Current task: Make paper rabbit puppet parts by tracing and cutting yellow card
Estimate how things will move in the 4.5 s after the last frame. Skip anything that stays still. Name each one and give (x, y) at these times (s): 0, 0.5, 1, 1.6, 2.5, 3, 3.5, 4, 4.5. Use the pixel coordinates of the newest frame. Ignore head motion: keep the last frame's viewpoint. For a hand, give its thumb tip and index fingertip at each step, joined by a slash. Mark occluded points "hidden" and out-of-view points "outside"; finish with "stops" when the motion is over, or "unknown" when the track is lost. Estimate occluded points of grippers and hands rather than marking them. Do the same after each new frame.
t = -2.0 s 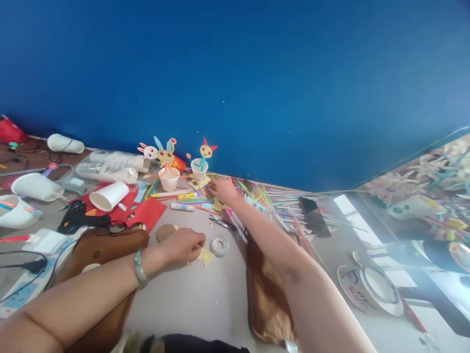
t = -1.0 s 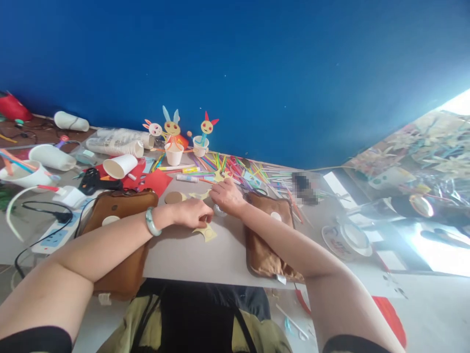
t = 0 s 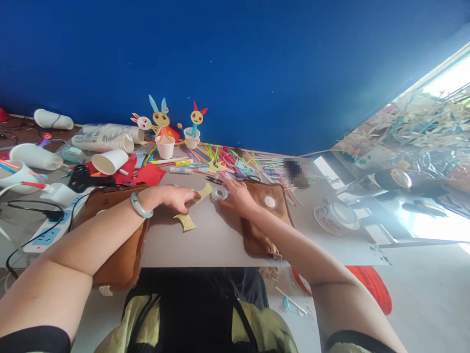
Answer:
clear tape roll: (220, 193) (215, 189) (215, 187) (215, 187) (215, 188) (220, 189) (209, 198) (202, 203) (201, 202)
small yellow card scrap: (186, 223) (186, 223) (202, 211) (198, 215) (204, 207) (204, 207) (201, 205) stops
left hand: (185, 211)/(198, 201) (189, 209)/(201, 200) (198, 206)/(196, 203) (193, 205)/(195, 205) (196, 206)/(195, 211) (192, 208)/(200, 210) (193, 203)/(199, 206) (192, 192)/(200, 191) (194, 208)/(203, 195)
right hand: (220, 199)/(219, 178) (220, 202)/(216, 190) (240, 196)/(237, 195) (229, 187)/(231, 186) (214, 194)/(216, 184) (219, 197)/(220, 184) (212, 207)/(210, 193) (205, 212)/(200, 196) (203, 211)/(201, 193)

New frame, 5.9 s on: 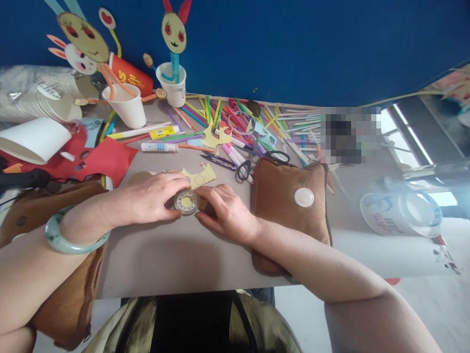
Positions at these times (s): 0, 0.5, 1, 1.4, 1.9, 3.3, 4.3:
right hand: (199, 211)/(191, 194) (205, 207)/(194, 195) (206, 206)/(195, 195) (205, 204)/(195, 193) (202, 204)/(195, 192) (236, 161)/(239, 158) (225, 150)/(230, 153)

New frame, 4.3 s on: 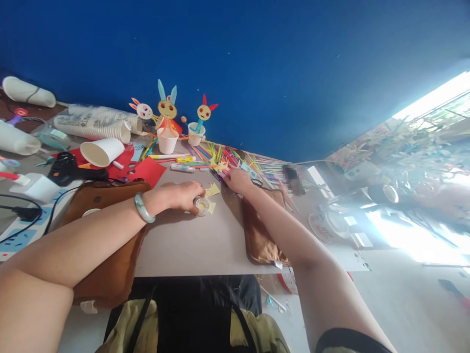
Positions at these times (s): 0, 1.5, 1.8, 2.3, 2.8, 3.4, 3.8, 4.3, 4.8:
white marker with black cap: hidden hidden hidden hidden hidden (227, 154) (227, 158) (226, 170) (230, 168)
right hand: (225, 176)/(228, 179) (218, 173)/(219, 177) (222, 176)/(225, 178) (228, 168)/(229, 171) (226, 166)/(227, 166) (227, 155)/(226, 162) (224, 163)/(227, 168) (222, 177)/(223, 177) (226, 173)/(226, 175)

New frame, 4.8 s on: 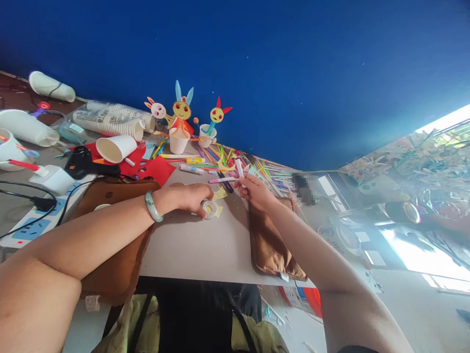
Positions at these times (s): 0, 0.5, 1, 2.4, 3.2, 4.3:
white marker with black cap: (240, 173) (242, 173) (241, 178) (238, 187) (236, 185) (255, 180)
left hand: (205, 217)/(207, 203) (204, 216)/(206, 204) (205, 217)/(208, 204) (203, 214)/(210, 201) (224, 199)/(214, 197) (233, 191)/(225, 204)
right hand: (236, 177)/(235, 179) (239, 177)/(237, 180) (234, 180)/(235, 187) (229, 188)/(233, 191) (230, 183)/(229, 188) (241, 179)/(246, 184)

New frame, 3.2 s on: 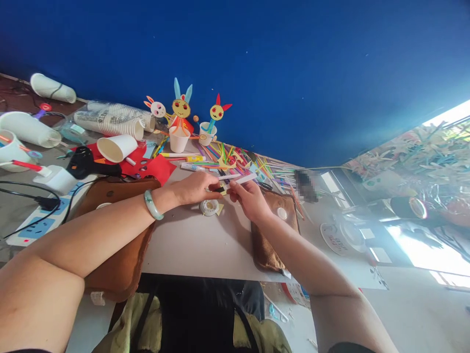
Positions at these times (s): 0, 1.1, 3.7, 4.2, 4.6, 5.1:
white marker with black cap: (237, 182) (255, 177) (213, 162) (239, 176) (257, 199) (244, 205)
left hand: (225, 197)/(215, 195) (233, 189)/(226, 201) (215, 152)/(213, 171) (223, 163)/(217, 180) (210, 209)/(212, 193) (206, 214)/(211, 200)
right hand: (230, 180)/(230, 186) (241, 176)/(246, 182) (196, 180)/(195, 169) (222, 186)/(224, 175) (250, 197)/(242, 184) (230, 203)/(228, 200)

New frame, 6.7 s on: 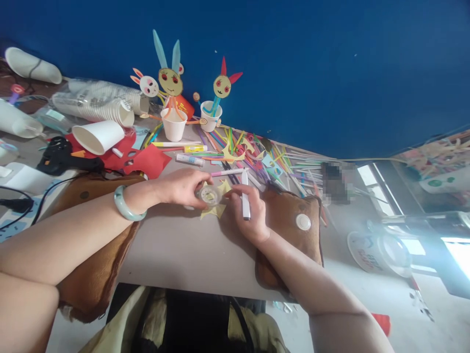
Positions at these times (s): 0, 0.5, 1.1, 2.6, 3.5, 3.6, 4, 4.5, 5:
clear tape roll: (209, 194) (204, 178) (202, 171) (203, 175) (204, 178) (205, 178) (205, 180) (204, 166) (206, 158)
small yellow card scrap: (213, 211) (210, 208) (209, 209) (210, 202) (206, 203) (206, 203) (207, 203) (206, 201) (211, 202)
white marker with black cap: (245, 196) (233, 193) (229, 193) (226, 198) stops
left hand: (209, 207)/(211, 188) (209, 189)/(207, 172) (204, 180)/(201, 163) (204, 184)/(202, 166) (208, 188)/(205, 170) (208, 188)/(205, 171) (206, 189)/(205, 172) (209, 177)/(202, 159) (213, 169)/(203, 151)
right hand: (234, 195)/(231, 189) (220, 204)/(220, 191) (217, 207)/(218, 194) stops

